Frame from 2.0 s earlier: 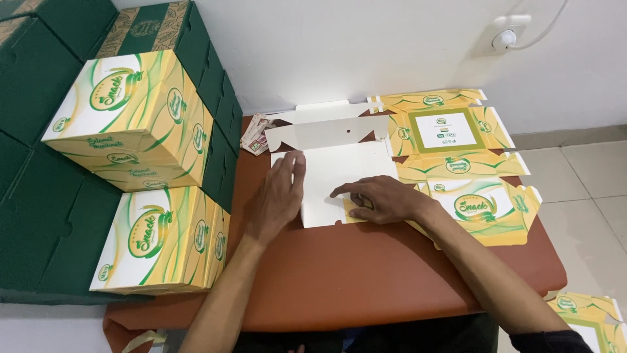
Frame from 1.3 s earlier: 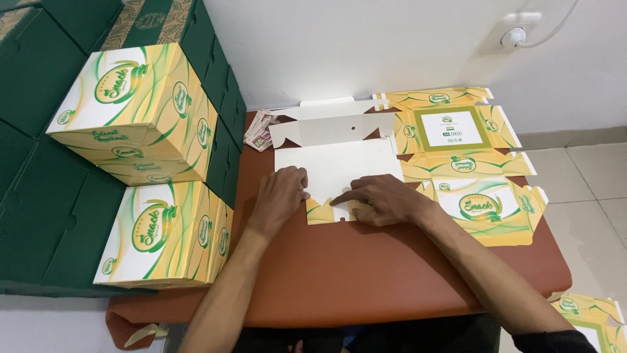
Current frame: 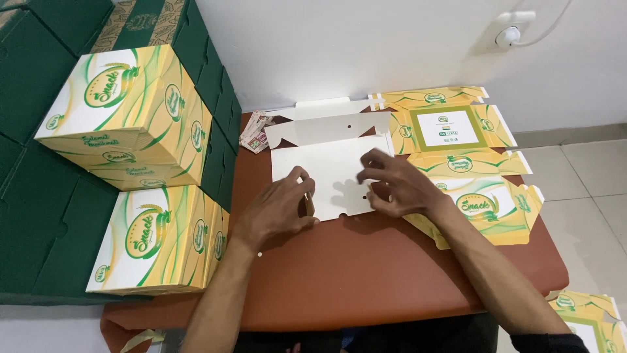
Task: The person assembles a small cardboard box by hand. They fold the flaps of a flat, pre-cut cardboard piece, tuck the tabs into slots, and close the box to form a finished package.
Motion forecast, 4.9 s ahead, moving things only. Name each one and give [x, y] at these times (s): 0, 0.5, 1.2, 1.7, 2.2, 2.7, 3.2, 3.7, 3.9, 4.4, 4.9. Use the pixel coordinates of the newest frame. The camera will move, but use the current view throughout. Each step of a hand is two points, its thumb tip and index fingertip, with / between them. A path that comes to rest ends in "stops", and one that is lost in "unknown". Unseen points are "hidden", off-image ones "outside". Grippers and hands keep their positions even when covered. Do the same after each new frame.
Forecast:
left hand: [311, 225]/[309, 203] [310, 180]/[285, 193] [304, 178]/[315, 145] [342, 187]/[337, 161] [337, 182]/[335, 159] [341, 189]/[334, 162] [341, 195]/[330, 165] [331, 193]/[331, 171] [332, 191]/[331, 180] [355, 209]/[337, 213] [348, 208]/[344, 180]
right hand: [370, 197]/[361, 185] [376, 180]/[389, 173] [363, 163]/[355, 152] [349, 183]/[339, 165] [345, 179]/[337, 162] [353, 170]/[349, 153] [378, 145]/[373, 150] [404, 132]/[375, 149] [416, 123]/[377, 142] [377, 153]/[375, 140] [387, 149]/[375, 139]

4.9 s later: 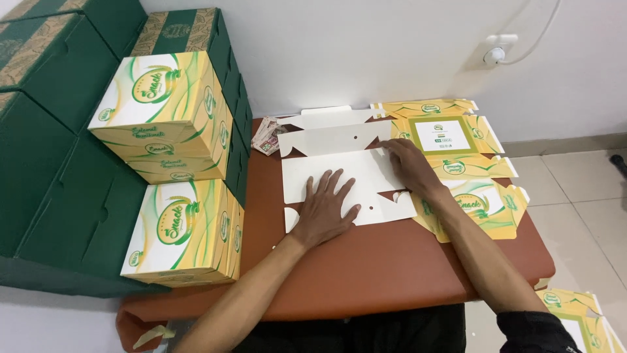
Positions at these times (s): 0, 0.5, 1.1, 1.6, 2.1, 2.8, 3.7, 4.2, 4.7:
left hand: [357, 205]/[353, 181] [361, 208]/[352, 180] [362, 204]/[349, 178] [361, 202]/[350, 174] [366, 201]/[360, 174] [314, 174]/[308, 155] [331, 172]/[337, 160] [358, 192]/[343, 164] [361, 192]/[342, 164]
right hand: [390, 153]/[379, 144] [389, 152]/[376, 146] [396, 148]/[384, 141] [401, 139]/[387, 132] [381, 159]/[369, 136] [363, 187]/[363, 171] [367, 180]/[363, 173] [362, 185]/[357, 169] [358, 191]/[354, 165]

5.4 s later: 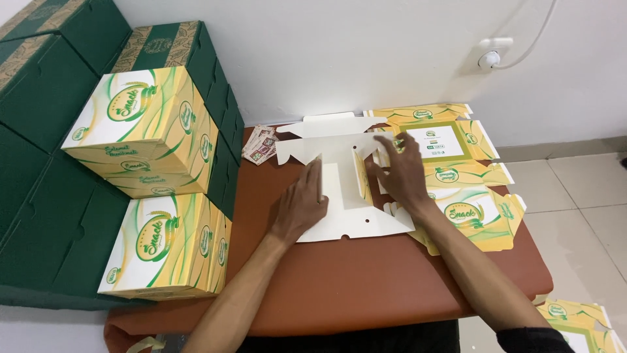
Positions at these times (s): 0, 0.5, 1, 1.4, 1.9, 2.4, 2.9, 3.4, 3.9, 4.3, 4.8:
yellow and white cardboard snack box: [337, 179] [335, 179] [349, 163] [351, 160] [354, 161] [344, 152] [342, 155] [340, 152] stops
left hand: [320, 199]/[320, 157] [302, 185]/[309, 152] [315, 178]/[316, 147] [361, 238]/[366, 200] [358, 241]/[358, 205] [334, 178]/[335, 170] [336, 182]/[340, 175] [333, 178]/[329, 173] [335, 183]/[335, 177] stops
right hand: [371, 165]/[376, 137] [383, 154]/[385, 127] [406, 149]/[398, 125] [406, 145]/[398, 129] [393, 154]/[377, 150] [373, 178]/[357, 164] [369, 181]/[349, 169] [404, 169]/[379, 163] [371, 170]/[374, 164] [360, 171]/[358, 162] [351, 178]/[348, 172]

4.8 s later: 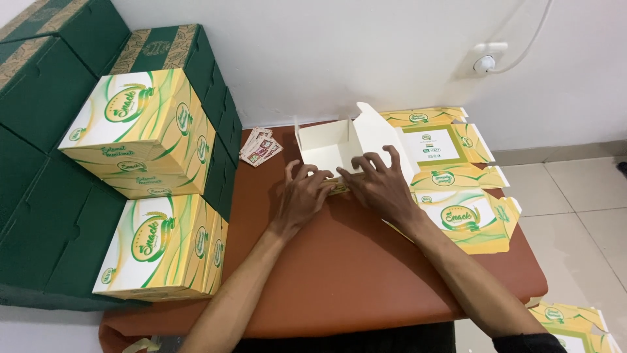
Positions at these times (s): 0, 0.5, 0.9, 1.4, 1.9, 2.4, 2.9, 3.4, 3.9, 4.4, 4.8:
yellow and white cardboard snack box: [333, 155] [337, 172] [348, 175] [349, 173] [330, 159] stops
left hand: [331, 186]/[330, 177] [315, 198]/[319, 180] [309, 193]/[317, 175] [338, 199]/[332, 196] [324, 188]/[330, 181] [332, 193]/[334, 174] [323, 189]/[345, 175] [313, 199]/[322, 192] [323, 180]/[317, 181] [322, 177]/[315, 179] [322, 178]/[317, 170]
right hand: [346, 180]/[344, 174] [365, 180]/[370, 177] [391, 156]/[380, 149] [385, 151]/[379, 141] [371, 197]/[354, 181] [356, 183]/[361, 173] [360, 178]/[357, 164] [354, 183]/[354, 168] [353, 184]/[346, 171] [352, 180]/[344, 171] [345, 184]/[336, 171]

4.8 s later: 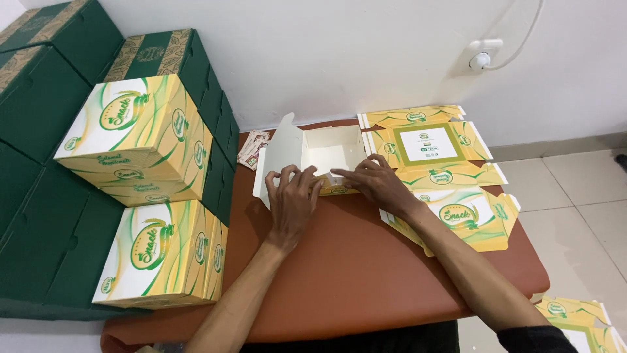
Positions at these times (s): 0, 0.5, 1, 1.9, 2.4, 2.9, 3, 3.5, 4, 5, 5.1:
yellow and white cardboard snack box: [328, 160] [328, 161] [335, 166] [332, 187] [335, 184] [328, 178] [329, 178] stops
left hand: [321, 180]/[316, 172] [329, 187]/[333, 175] [318, 191]/[328, 188] [286, 189]/[291, 152] [292, 165]/[287, 158] [286, 162]/[287, 151] [285, 163]/[286, 151] [296, 167]/[294, 148] [298, 175]/[298, 150] [269, 173]/[257, 154] [270, 173]/[254, 157]
right hand: [344, 185]/[335, 172] [345, 187]/[342, 183] [346, 199]/[341, 185] [360, 203]/[340, 190] [381, 146]/[397, 119] [371, 155]/[374, 146] [368, 158]/[374, 141] [371, 157]/[376, 139] [369, 165]/[366, 145] [362, 167]/[362, 145] [362, 169]/[363, 145]

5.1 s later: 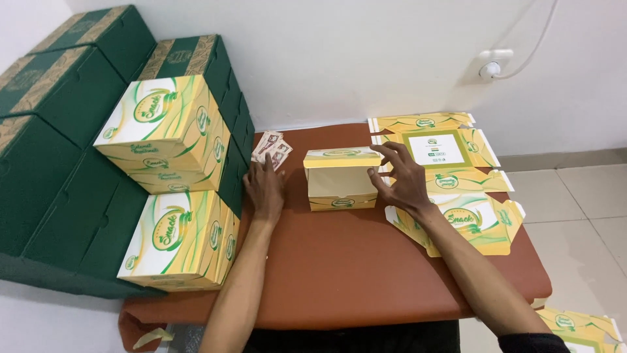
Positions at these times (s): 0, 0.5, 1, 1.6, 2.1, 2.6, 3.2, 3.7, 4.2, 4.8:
small printed paper card: [268, 151] [279, 147] [348, 184] [343, 186] hidden hidden hidden hidden hidden hidden
left hand: [282, 171]/[268, 156] [264, 154]/[264, 147] [333, 197]/[342, 188] [319, 177]/[324, 165] [323, 188]/[333, 180] [322, 192]/[333, 185] [331, 203]/[343, 173] [330, 203]/[344, 176] [331, 201]/[344, 176] [332, 197]/[308, 145]
right hand: [370, 169]/[371, 147] [372, 169]/[373, 147] [374, 171]/[374, 148] [382, 170]/[370, 159] [372, 180]/[359, 176] [370, 187]/[359, 181] [345, 196]/[335, 170] [344, 195]/[335, 173] [345, 192]/[336, 171] [345, 194]/[340, 172]

